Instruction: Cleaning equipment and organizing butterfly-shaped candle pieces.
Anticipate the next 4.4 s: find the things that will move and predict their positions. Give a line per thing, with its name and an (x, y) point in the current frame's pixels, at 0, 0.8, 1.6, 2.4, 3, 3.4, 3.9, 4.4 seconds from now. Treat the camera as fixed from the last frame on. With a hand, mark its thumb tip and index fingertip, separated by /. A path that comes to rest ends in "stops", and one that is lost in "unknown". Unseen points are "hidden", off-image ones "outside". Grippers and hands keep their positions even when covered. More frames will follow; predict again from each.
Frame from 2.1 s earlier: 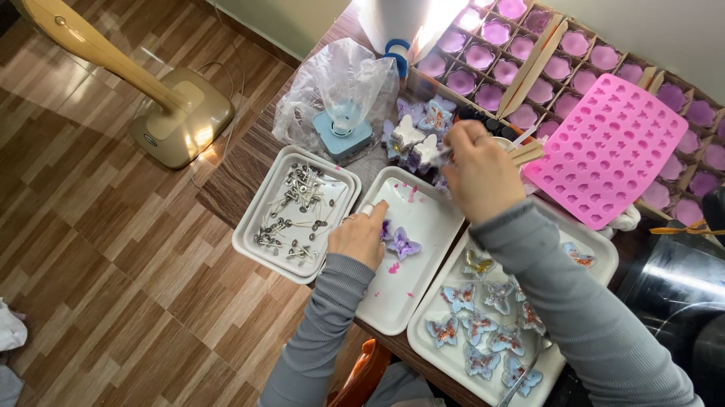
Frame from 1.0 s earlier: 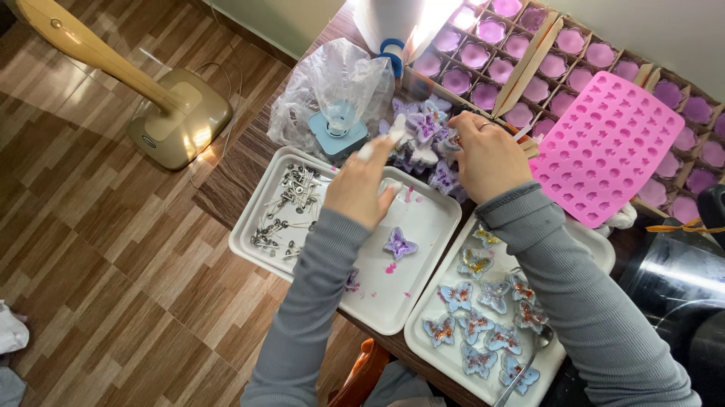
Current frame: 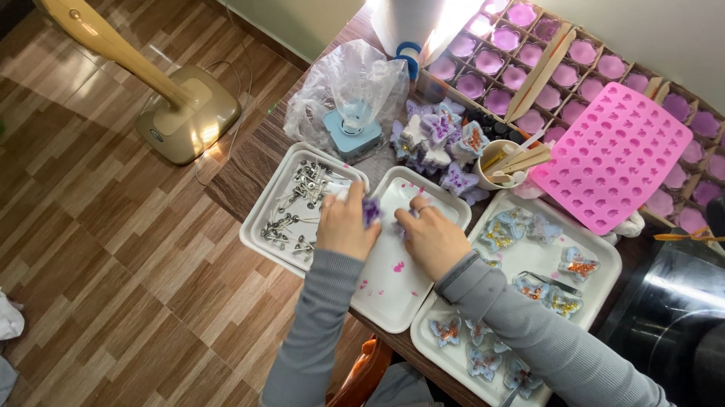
purple butterfly candle: (401, 228) (386, 180) hidden hidden hidden hidden hidden hidden
purple butterfly candle: (369, 211) (378, 159) (378, 151) stops
blue butterfly candle with gold glitter: (485, 261) (485, 261) (485, 261) (511, 266) (503, 260) (394, 187) (377, 136) (331, 172)
blue butterfly candle with silver glitter: hidden hidden hidden (518, 297) (521, 290) (451, 213) (396, 165) (379, 187)
left hand: (377, 224)/(363, 187) (357, 159)/(358, 137) (419, 231)/(419, 200) (490, 277)/(500, 248) (490, 279)/(493, 235) (397, 202)/(381, 173) (381, 151)/(367, 118) (344, 184)/(323, 160)
right hand: (409, 239)/(402, 219) (386, 192)/(383, 166) (454, 211)/(446, 188) (521, 317)/(515, 279) (523, 309)/(510, 271) (459, 229)/(443, 199) (406, 185)/(405, 153) (390, 202)/(377, 171)

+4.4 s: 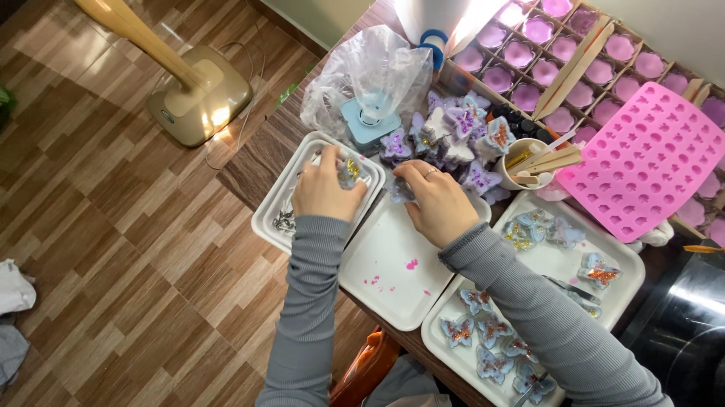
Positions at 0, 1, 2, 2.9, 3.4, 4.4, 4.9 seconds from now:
small white tray of candle wicks: (315, 194) (315, 194) (319, 210) (340, 206) (490, 150) (546, 87) (559, 83)
blue butterfly candle with gold glitter: (350, 171) (403, 224) hidden (404, 236) stops
blue butterfly candle with silver glitter: (401, 189) (420, 213) (428, 223) stops
left hand: (362, 183)/(341, 157) (403, 243)/(394, 209) (262, 235)/(252, 219) (280, 236)/(279, 223) (419, 172)/(419, 163) (499, 96)/(492, 94) (503, 105)/(494, 89)
right hand: (410, 204)/(399, 171) (434, 224)/(423, 196) (368, 187)/(370, 176) (393, 182)/(400, 160) (570, 136)/(588, 104) (586, 108)/(592, 93) (587, 111)/(599, 96)

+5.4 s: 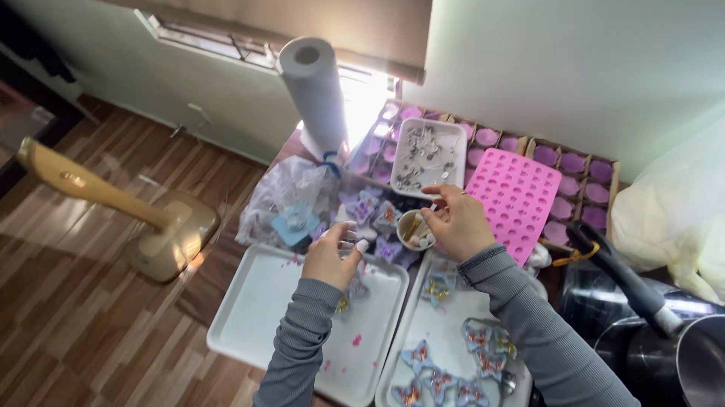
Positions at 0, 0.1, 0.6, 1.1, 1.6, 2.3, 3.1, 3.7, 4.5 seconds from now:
blue butterfly candle with gold glitter: (342, 303) (340, 301) (331, 288) (296, 300) (268, 283) (276, 264) stops
blue butterfly candle with silver glitter: (357, 287) (357, 287) (342, 278) (335, 277) (285, 273) (299, 256) stops
blue butterfly candle with gold glitter: (435, 291) (435, 291) (435, 291) (435, 291) (435, 291) (435, 291) (436, 289) (431, 284) (261, 326)
blue butterfly candle with pale glitter: (446, 272) (446, 272) (446, 272) (446, 272) (446, 272) hidden hidden (446, 281) (282, 307)
left hand: (362, 246)/(353, 228) (357, 265)/(345, 244) (342, 312)/(319, 275) (306, 314)/(282, 283) (274, 295)/(251, 271) (410, 310)/(400, 275) (429, 309)/(421, 264) (432, 304)/(417, 270) (271, 339)/(247, 320)
right hand: (425, 212)/(427, 192) (410, 230)/(410, 209) (363, 295)/(331, 270) (341, 294)/(329, 267) (287, 288)/(282, 261) (434, 298)/(425, 277) (463, 291)/(441, 268) (456, 301)/(441, 267) (286, 327)/(275, 297)

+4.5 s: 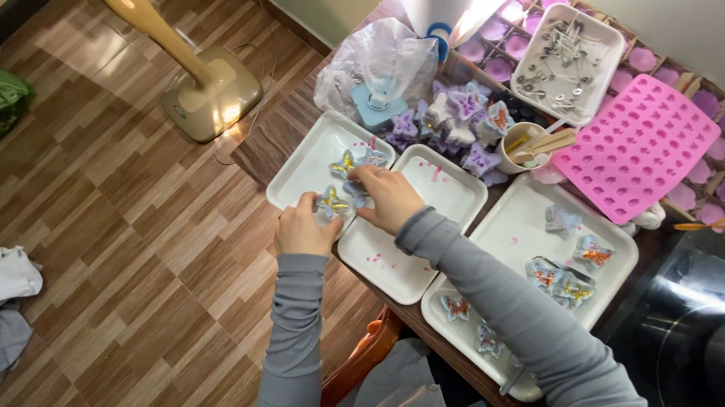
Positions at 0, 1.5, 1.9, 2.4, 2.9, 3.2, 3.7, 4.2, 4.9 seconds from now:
blue butterfly candle with gold glitter: (332, 203) (317, 182) stops
blue butterfly candle with pale glitter: (358, 190) (342, 177) stops
blue butterfly candle with orange glitter: hidden hidden hidden hidden (476, 258) (478, 259) hidden hidden (458, 251)
blue butterfly candle with orange glitter: (543, 275) hidden hidden (528, 248) (519, 233) (519, 224) (518, 225) (521, 223) (497, 214)
blue butterfly candle with orange glitter: (568, 285) (568, 285) (557, 270) (547, 264) (542, 253) (536, 245) (529, 247) (528, 245) (501, 240)
left hand: (340, 219)/(318, 195) (481, 296)/(502, 241) (494, 306)/(514, 253) (475, 301)/(508, 247) (476, 281)/(501, 238) (481, 280)/(501, 234) (488, 300)/(498, 236) (490, 269)/(510, 239) (461, 269)/(468, 205)
right hand: (359, 210)/(354, 177) (546, 295)/(540, 237) (548, 289)/(536, 226) (542, 283)/(526, 218) (540, 268)/(535, 217) (529, 262)/(529, 199) (521, 264)/(528, 208) (525, 263)/(532, 209) (498, 258)/(500, 199)

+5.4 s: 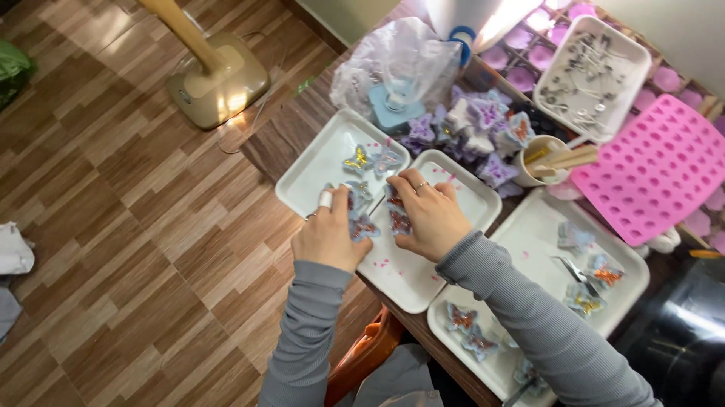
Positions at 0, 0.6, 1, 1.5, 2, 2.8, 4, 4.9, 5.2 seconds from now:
blue butterfly candle with orange glitter: (361, 227) (336, 173) hidden hidden hidden hidden hidden hidden hidden
blue butterfly candle with orange glitter: hidden (305, 177) (326, 148) (326, 148) (326, 148) (326, 148) (326, 148) hidden hidden
blue butterfly candle with orange glitter: (395, 197) (362, 152) (373, 139) (373, 139) (373, 139) (373, 139) (373, 139) hidden hidden
blue butterfly candle with orange glitter: (400, 222) (363, 175) (372, 163) (372, 163) (372, 163) (372, 163) (372, 163) hidden hidden
blue butterfly candle with orange glitter: (461, 319) (461, 319) (461, 319) hidden hidden hidden (460, 246) hidden hidden
blue butterfly candle with orange glitter: (479, 344) (479, 344) (479, 344) (479, 344) (495, 318) (491, 283) (482, 280) (330, 205) (337, 194)
blue butterfly candle with orange glitter: hidden hidden hidden hidden (508, 308) (506, 278) (507, 258) (360, 198) (366, 187)
left hand: (371, 246)/(343, 188) (341, 191)/(311, 148) (369, 199)/(343, 152) (473, 334)/(494, 285) (497, 336)/(508, 290) (488, 300)/(504, 244) (481, 304)/(500, 256) (331, 224)/(312, 185) (338, 214)/(308, 164)
right hand: (400, 240)/(392, 180) (361, 193)/(361, 138) (390, 204)/(387, 149) (514, 310)/(497, 260) (537, 315)/(531, 285) (529, 292)/(531, 262) (515, 273)/(521, 243) (350, 214)/(355, 191) (352, 202)/(361, 180)

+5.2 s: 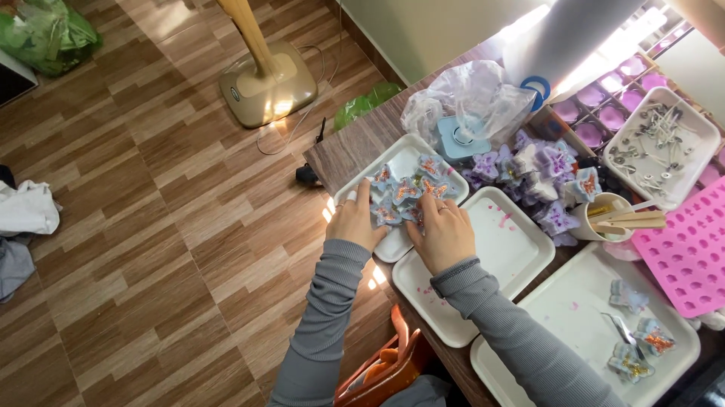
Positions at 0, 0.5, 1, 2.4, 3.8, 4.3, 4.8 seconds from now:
blue butterfly candle with gold glitter: (631, 364) (631, 364) hidden (617, 302) (399, 234) (415, 236) (432, 237)
blue butterfly candle with orange glitter: (654, 338) (654, 338) hidden (644, 299) (449, 214) (449, 203) (449, 203)
left hand: (386, 232)/(365, 179) (453, 258)/(446, 207) (588, 337)/(601, 308) (603, 321)/(612, 289) (399, 252)/(378, 216) (446, 255)/(432, 222) (571, 393)/(596, 378)
right hand: (407, 224)/(421, 205) (479, 253)/(492, 230) (634, 312)/(648, 285) (654, 308)/(674, 275) (445, 222)/(454, 202) (478, 231)/(487, 212) (625, 309)/(636, 289)

